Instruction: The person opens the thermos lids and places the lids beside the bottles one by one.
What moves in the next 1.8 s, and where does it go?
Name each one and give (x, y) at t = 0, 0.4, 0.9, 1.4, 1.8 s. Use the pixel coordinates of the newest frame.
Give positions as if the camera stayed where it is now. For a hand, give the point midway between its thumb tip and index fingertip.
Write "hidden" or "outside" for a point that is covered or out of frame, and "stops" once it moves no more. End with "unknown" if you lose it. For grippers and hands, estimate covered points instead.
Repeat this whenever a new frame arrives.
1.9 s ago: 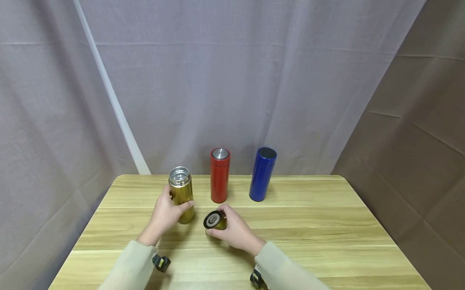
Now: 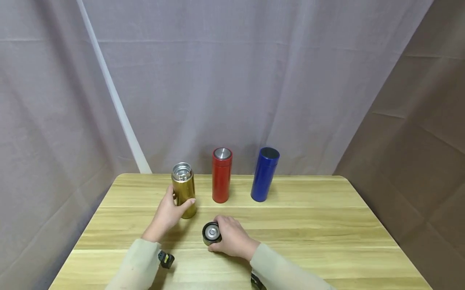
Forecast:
left hand: (195, 192) (189, 207) (209, 214) (225, 195) (226, 181)
right hand: (220, 233) (233, 219) (245, 202) (246, 184) (241, 165)

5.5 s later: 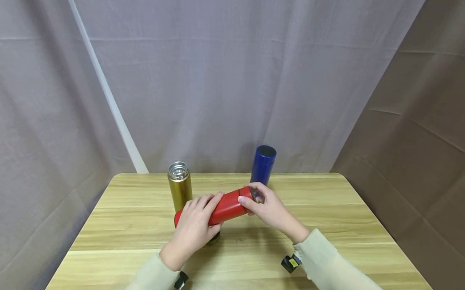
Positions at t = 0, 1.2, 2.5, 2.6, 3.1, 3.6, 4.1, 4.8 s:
red thermos bottle: (209, 212) (217, 222) (201, 215) stops
red thermos lid: (248, 197) (246, 205) (239, 203) stops
left hand: (230, 207) (233, 219) (221, 209) stops
right hand: (249, 193) (244, 205) stops

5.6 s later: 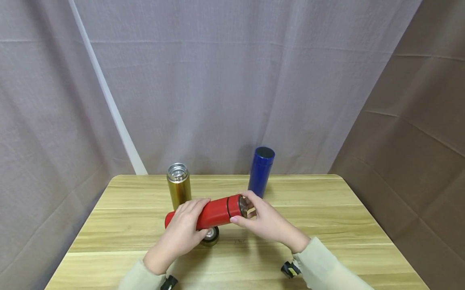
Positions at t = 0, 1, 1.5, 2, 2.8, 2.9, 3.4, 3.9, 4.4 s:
red thermos bottle: (200, 216) (198, 217) (198, 217) (197, 218) (196, 216) (195, 217) (196, 218) (203, 209) (213, 198)
red thermos lid: (238, 207) (237, 209) (237, 209) (238, 215) (236, 212) (236, 214) (240, 216) (246, 207) (246, 215)
left hand: (218, 213) (217, 214) (216, 214) (216, 216) (215, 214) (216, 215) (215, 217) (213, 208) (223, 196)
right hand: (241, 206) (241, 206) (242, 201) (241, 207) (238, 209) (239, 208) (241, 214) (249, 205) (249, 212)

